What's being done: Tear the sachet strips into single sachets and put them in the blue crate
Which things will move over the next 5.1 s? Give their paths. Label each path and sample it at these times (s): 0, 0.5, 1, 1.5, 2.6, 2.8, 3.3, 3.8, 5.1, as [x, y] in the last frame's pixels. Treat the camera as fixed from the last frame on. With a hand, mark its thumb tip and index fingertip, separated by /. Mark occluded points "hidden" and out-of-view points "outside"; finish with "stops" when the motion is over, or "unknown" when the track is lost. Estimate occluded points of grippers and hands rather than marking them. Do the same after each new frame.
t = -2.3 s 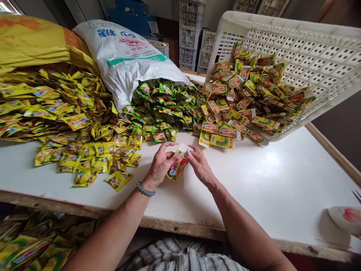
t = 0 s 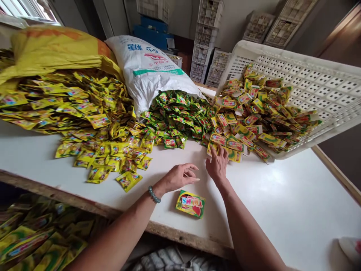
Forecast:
yellow-green Twins candy box: [213, 149] [164, 162] [154, 171] [150, 170] [153, 180] [151, 183] [145, 184] [139, 202] [182, 177]
small green sachet: hidden hidden [180, 151] [178, 158] [177, 162] [166, 165] [167, 174] [168, 185] hidden
small yellow sachet: hidden hidden hidden hidden hidden hidden hidden [126, 153] [196, 166]
left hand: [197, 182]/[197, 173] [170, 155]/[166, 153] [162, 159]/[159, 156] [157, 158]/[152, 155] [163, 164]/[165, 161] [164, 169]/[167, 164] [158, 167]/[160, 168] [161, 190]/[163, 187] [196, 166]/[192, 161]
right hand: [210, 158]/[208, 149] [181, 139]/[182, 145] [180, 150]/[183, 153] [179, 162]/[177, 157] [174, 157]/[175, 154] [165, 163]/[167, 161] [154, 155]/[150, 150] [137, 152]/[126, 156] [198, 165]/[196, 164]

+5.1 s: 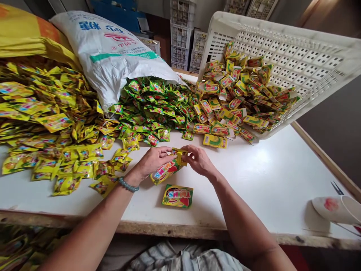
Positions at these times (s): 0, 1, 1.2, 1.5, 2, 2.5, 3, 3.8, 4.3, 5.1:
yellow-green Twins candy box: [164, 172] [165, 171] [164, 173] [164, 173] [163, 170] [166, 162] [166, 166] [165, 167] [166, 167] [174, 195]
left hand: [179, 157]/[177, 153] [176, 160]/[173, 155] [174, 161]/[173, 156] [174, 160]/[173, 155] [172, 155]/[171, 150] [170, 151]/[167, 140] [173, 156]/[171, 145] [169, 153]/[162, 146] [170, 154]/[165, 150] [183, 178]/[184, 170]
right hand: [182, 156]/[181, 156] [184, 149]/[187, 142] [179, 155]/[182, 151] [178, 156]/[182, 153] [170, 157]/[170, 160] [169, 154]/[174, 147] [171, 156]/[167, 155] [172, 154]/[172, 158] [173, 154]/[170, 157] [201, 143]/[206, 135]

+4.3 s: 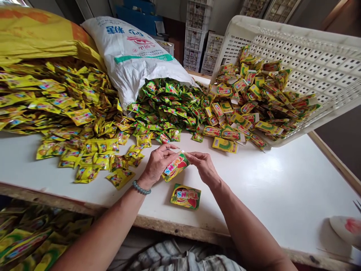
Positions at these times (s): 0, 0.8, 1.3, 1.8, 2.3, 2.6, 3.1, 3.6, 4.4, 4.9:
yellow-green Twins candy box: [175, 166] [182, 195] stops
yellow-green Twins candy box: [225, 145] [223, 144] [184, 162] [182, 158] [165, 153] [161, 157] [167, 163] [146, 141] [171, 161] [177, 164]
small yellow sachet: hidden hidden hidden [129, 161] [160, 126] [183, 137] [186, 151] hidden hidden hidden
small green sachet: hidden hidden hidden hidden hidden hidden hidden [166, 134] [188, 154] [187, 158]
left hand: [181, 154]/[177, 149] [193, 179]/[193, 171] [183, 164]/[188, 153] [184, 163]/[187, 154] [172, 155]/[173, 151] [172, 148]/[172, 148] [178, 153]/[178, 154] [150, 137]/[148, 135] [180, 155]/[180, 152] [185, 160]/[183, 154]
right hand: [184, 154]/[181, 157] [211, 146]/[216, 138] [189, 163]/[186, 159] [137, 155]/[124, 159] [157, 124]/[162, 123] [180, 133]/[182, 130] [184, 151]/[183, 145] [166, 131]/[170, 132] [186, 151]/[188, 150] [187, 156]/[186, 155]

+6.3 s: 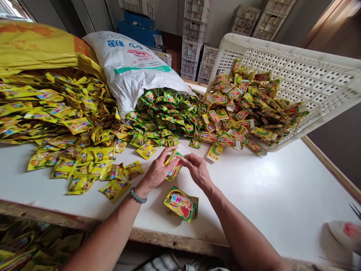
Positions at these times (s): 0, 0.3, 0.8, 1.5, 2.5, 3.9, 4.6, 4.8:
yellow-green Twins candy box: [187, 209] [187, 209] [187, 209] [187, 209] [158, 222] hidden hidden hidden
yellow-green Twins candy box: [180, 203] [180, 203] [180, 203] [180, 203] [162, 215] hidden hidden hidden
yellow-green Twins candy box: [173, 166] [174, 167] [173, 170] [170, 172] [161, 205] hidden hidden hidden
yellow-green Twins candy box: [214, 152] [214, 152] [214, 152] [214, 152] [195, 153] [164, 184] [164, 184] [171, 191]
small yellow sachet: hidden hidden hidden hidden hidden [166, 157] [186, 155] [188, 155]
small green sachet: hidden hidden hidden hidden hidden [184, 159] [196, 158] [197, 157]
left hand: [179, 159]/[178, 149] [179, 160]/[174, 151] [179, 158]/[171, 153] [178, 160]/[173, 153] [162, 235]/[164, 200] [167, 158]/[165, 153] [161, 176]/[177, 163] [158, 188]/[176, 181]
right hand: [180, 158]/[182, 161] [181, 158]/[181, 157] [182, 156]/[182, 160] [176, 161]/[174, 156] [189, 163]/[190, 160] [181, 157]/[182, 158] [194, 153]/[197, 155] [196, 152]/[198, 155]

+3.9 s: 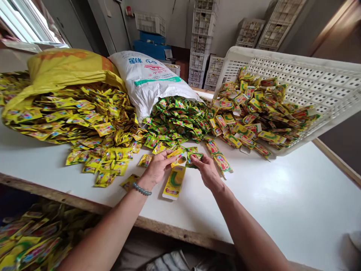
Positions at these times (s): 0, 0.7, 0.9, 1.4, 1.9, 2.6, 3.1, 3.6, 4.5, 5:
yellow-green Twins candy box: [174, 182] [174, 182] [181, 188] [187, 171] [184, 176] [182, 174] [181, 172] [179, 169] [181, 176] [179, 176]
small yellow sachet: [177, 157] [196, 155] [197, 155] [200, 154] [193, 164] hidden hidden hidden hidden hidden
small green sachet: [194, 159] [205, 158] [206, 157] [209, 156] [198, 161] hidden hidden hidden hidden hidden
left hand: [178, 157]/[177, 153] [173, 174]/[187, 163] [169, 185]/[186, 179] [192, 173]/[190, 166] [193, 174]/[191, 169] [189, 170]/[188, 164] [188, 168]/[186, 162] [185, 163]/[177, 154] [187, 165]/[179, 159] [183, 164]/[178, 159]
right hand: [191, 156]/[191, 158] [203, 154]/[205, 156] [204, 153]/[206, 156] [208, 153]/[209, 154] [194, 163]/[195, 162] [193, 160]/[194, 162] [191, 161]/[192, 165] [191, 160]/[190, 157] [188, 162]/[189, 166] [188, 166]/[184, 167]

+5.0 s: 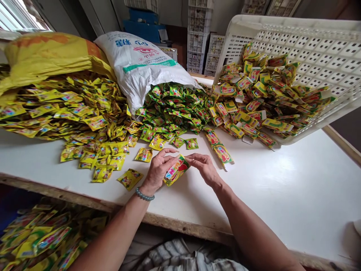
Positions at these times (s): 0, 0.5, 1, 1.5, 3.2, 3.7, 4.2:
yellow-green Twins candy box: [176, 170] [189, 204] stops
yellow-green Twins candy box: [223, 154] [223, 154] [223, 154] [223, 154] hidden [191, 164] [187, 162]
small yellow sachet: [130, 178] [130, 178] [152, 174] [184, 155] hidden hidden hidden
small green sachet: [192, 144] [191, 144] [188, 156] [202, 154] hidden [200, 161] [204, 153]
left hand: [180, 158]/[175, 152] [180, 178]/[181, 168] [158, 170]/[153, 169] [187, 154]/[183, 151] [193, 160]/[189, 156] [189, 173]/[192, 155] [187, 176]/[186, 155]
right hand: [185, 160]/[182, 161] [191, 148]/[191, 141] [191, 156]/[187, 154] [205, 144]/[204, 148] unknown

